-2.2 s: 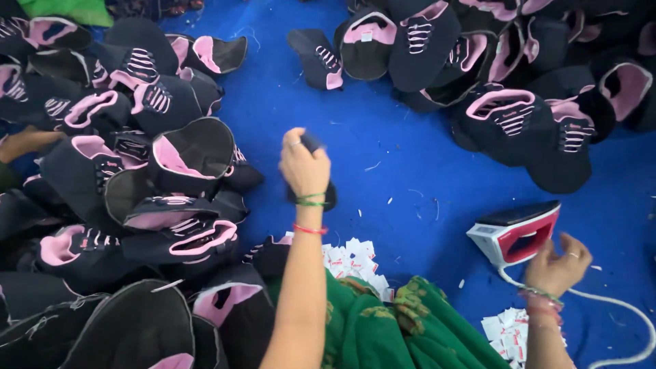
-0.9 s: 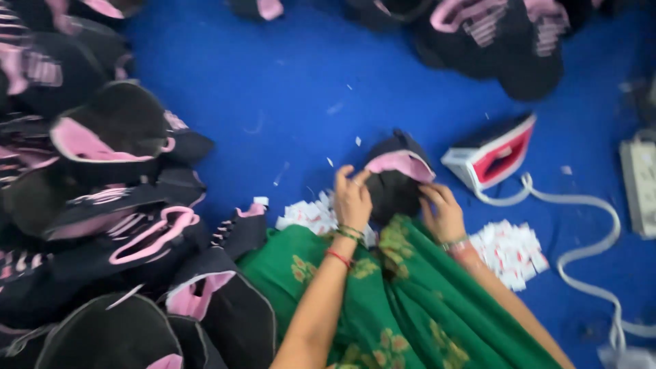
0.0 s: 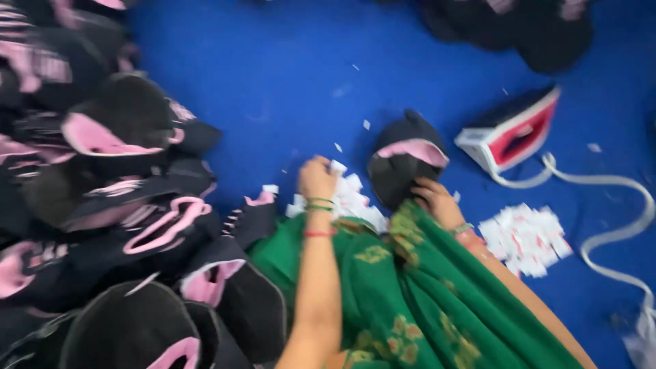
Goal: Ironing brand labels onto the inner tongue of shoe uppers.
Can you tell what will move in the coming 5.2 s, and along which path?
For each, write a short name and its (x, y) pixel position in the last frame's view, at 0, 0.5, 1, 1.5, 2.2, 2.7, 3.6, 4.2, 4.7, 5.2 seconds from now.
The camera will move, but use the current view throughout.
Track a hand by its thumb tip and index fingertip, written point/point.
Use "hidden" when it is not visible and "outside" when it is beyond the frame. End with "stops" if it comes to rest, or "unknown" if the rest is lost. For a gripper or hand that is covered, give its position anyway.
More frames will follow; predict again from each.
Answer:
navy shoe upper with pink lining: (407, 161) (406, 155) (406, 155) (406, 155) (406, 155) (407, 151) (408, 152) (410, 149) (410, 145) (406, 161)
red and white iron: (510, 133) (510, 133) (510, 133) (510, 133) (510, 133) (510, 133) (510, 133) (510, 133) (510, 133) (504, 146)
small white brand label: (337, 167) (397, 172) (419, 190) (412, 189) (408, 185) (400, 146) (410, 148) (409, 143) (410, 139) (407, 149)
left hand: (334, 170)/(326, 163) (388, 174)/(389, 171) (407, 189)/(403, 173) (403, 185)/(405, 175) (402, 186)/(402, 183) (394, 143)/(399, 140) (405, 143)/(406, 142) (403, 165)/(407, 145) (396, 161)/(405, 140) (392, 174)/(404, 148)
right hand: (417, 201)/(414, 190) (422, 181)/(414, 176) (423, 185)/(420, 179) (421, 187)/(418, 180) (418, 190)/(418, 188) (411, 180)/(407, 153) (418, 178)/(408, 151) (418, 175)/(410, 149) (420, 167)/(411, 143) (520, 158)/(539, 154)

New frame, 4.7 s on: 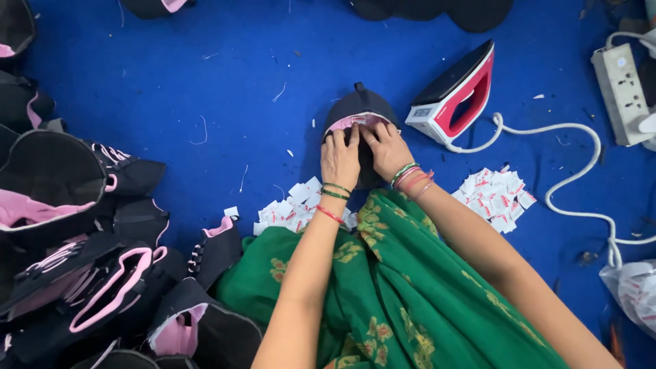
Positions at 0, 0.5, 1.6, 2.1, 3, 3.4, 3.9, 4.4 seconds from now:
navy shoe upper with pink lining: (362, 126) (362, 142) (364, 132) (367, 136) (373, 135) (369, 127) (360, 132) (362, 128)
red and white iron: (454, 97) (460, 105) (409, 153) (406, 161) (402, 161) (400, 160) (390, 153) (391, 152)
left hand: (350, 145)/(355, 123) (350, 159)/(357, 131) (357, 153)/(356, 126) (349, 152)/(350, 125) (354, 152)/(357, 138) (353, 154)/(350, 140) (347, 166)/(343, 142) (347, 164)/(344, 140)
right hand: (375, 148)/(361, 125) (476, 115)/(493, 108) (375, 151)/(380, 126) (385, 155)/(393, 129) (383, 154)/(387, 128) (380, 153)/(384, 128) (370, 138)/(374, 112) (373, 153)/(373, 128)

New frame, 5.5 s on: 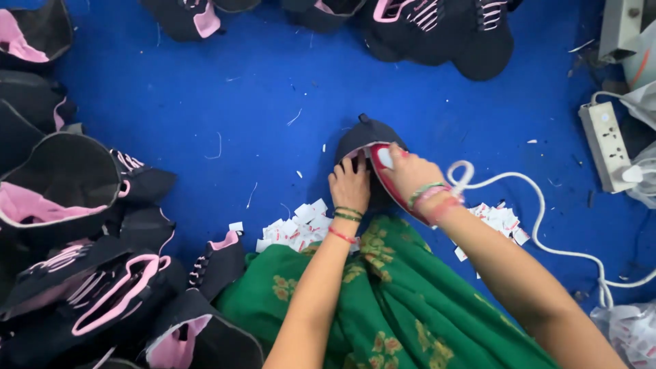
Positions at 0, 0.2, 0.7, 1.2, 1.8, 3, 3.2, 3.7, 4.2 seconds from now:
navy shoe upper with pink lining: (368, 156) (364, 152) (369, 156) (379, 168) hidden hidden hidden hidden hidden
red and white iron: (400, 181) (395, 173) (402, 174) (481, 175) (458, 144) (457, 116) stops
navy shoe upper with pink lining: (58, 187) (58, 187) (58, 187) (58, 187) (58, 187) (135, 54) (365, 116) (371, 165) (358, 179)
left hand: (365, 172)/(359, 151) (359, 179)/(356, 157) (358, 185)/(358, 171) (354, 179)/(350, 169) outside (101, 73)/(48, 32) (295, 117)/(288, 82) (315, 182)/(344, 179) (318, 192)/(319, 185)
right hand: (384, 169)/(396, 142) (379, 154)/(389, 136) (375, 163)/(381, 143) (483, 152)/(495, 143) (480, 142)/(475, 151) (429, 176)/(435, 147) (382, 171)/(404, 125) (388, 151)/(403, 127) (380, 162)/(384, 143)

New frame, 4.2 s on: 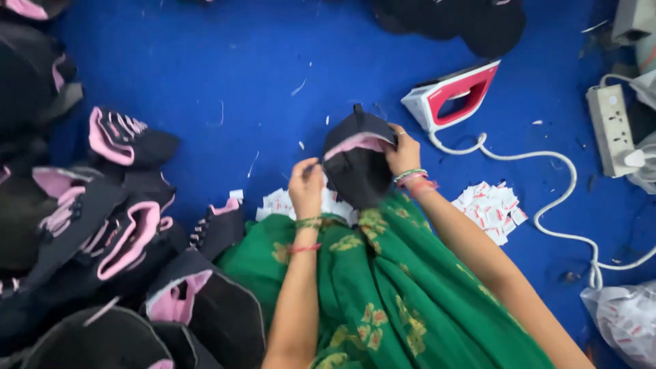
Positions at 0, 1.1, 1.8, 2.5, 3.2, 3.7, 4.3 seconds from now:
navy shoe upper with pink lining: (360, 159) (381, 146) (381, 157) (384, 144) (380, 160) (382, 152) (380, 149)
left hand: (318, 170)/(320, 163) (310, 186)/(314, 175) (303, 177)/(307, 172) (382, 157)/(382, 149) (374, 148)/(376, 140) (374, 151)/(375, 148) (378, 143)/(378, 141)
right hand: (382, 143)/(387, 123) (395, 161)/(417, 121) (379, 177)/(382, 145) (380, 178)/(381, 156) (402, 163)/(400, 144) (399, 169)/(395, 151) (400, 173)/(391, 143)

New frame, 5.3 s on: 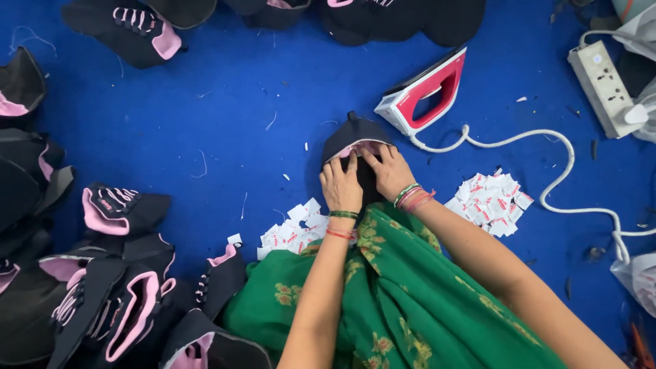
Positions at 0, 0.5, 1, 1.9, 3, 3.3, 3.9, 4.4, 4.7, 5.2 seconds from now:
red and white iron: (423, 95) (423, 95) (423, 95) (435, 90) (406, 154) (409, 171) (393, 160) (403, 171) (386, 168) (383, 155)
left hand: (351, 172)/(352, 150) (348, 171)/(349, 147) (352, 174)/(353, 150) (353, 174)/(354, 148) (352, 165)/(350, 147) (352, 162)/(350, 143) (349, 157)/(348, 150) (325, 186)/(328, 174) (336, 189)/(338, 173) (340, 179)/(330, 156)
right hand: (376, 172)/(360, 147) (376, 169)/(359, 147) (378, 167)/(362, 146) (448, 90)/(475, 68) (366, 160)/(372, 140) (379, 166)/(385, 144) (362, 155)/(368, 136) (374, 163)/(379, 137) (359, 164)/(362, 143) (352, 150)/(355, 129)

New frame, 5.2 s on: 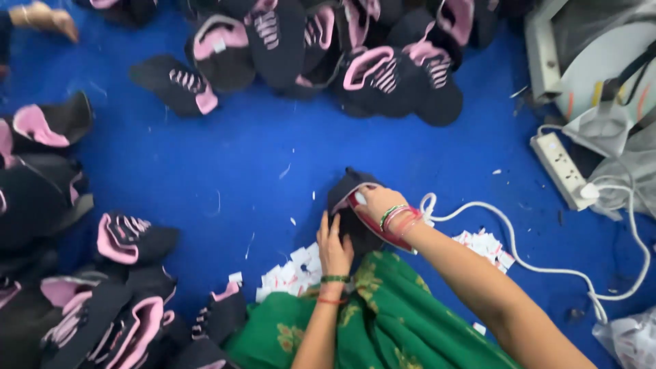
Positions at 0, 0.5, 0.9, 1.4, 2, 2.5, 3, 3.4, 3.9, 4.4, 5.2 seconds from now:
red and white iron: (382, 215) (392, 211) (389, 224) (391, 222) (379, 221) (381, 229) (412, 244) (440, 205) (429, 184) stops
navy shoe upper with pink lining: (354, 208) (352, 205) (357, 207) (355, 206) (353, 211) (355, 215) (360, 214) (356, 220) (365, 202) hidden hidden
navy shoe upper with pink lining: (64, 330) (64, 330) (64, 330) (64, 330) (64, 330) (64, 330) (64, 330) (64, 330) (64, 330) (64, 330) (6, 307)
left hand: (344, 234)/(336, 212) (340, 231)/(332, 210) (339, 234)/(331, 213) (336, 224)/(332, 217) (331, 227)/(333, 216) (329, 226)/(333, 216) (330, 228)/(335, 217) (366, 235)/(356, 213) (349, 196)/(348, 190) (240, 154)/(190, 131) (66, 254)/(56, 251)
right hand: (356, 208)/(360, 191) (357, 213)/(361, 197) (367, 217)/(375, 201) (367, 207)/(377, 196) (357, 199)/(367, 186) (359, 214)/(373, 201) (389, 225)/(399, 210) (445, 177)/(448, 182) (453, 168)/(461, 168) (393, 209)/(388, 201) (371, 240)/(365, 232)

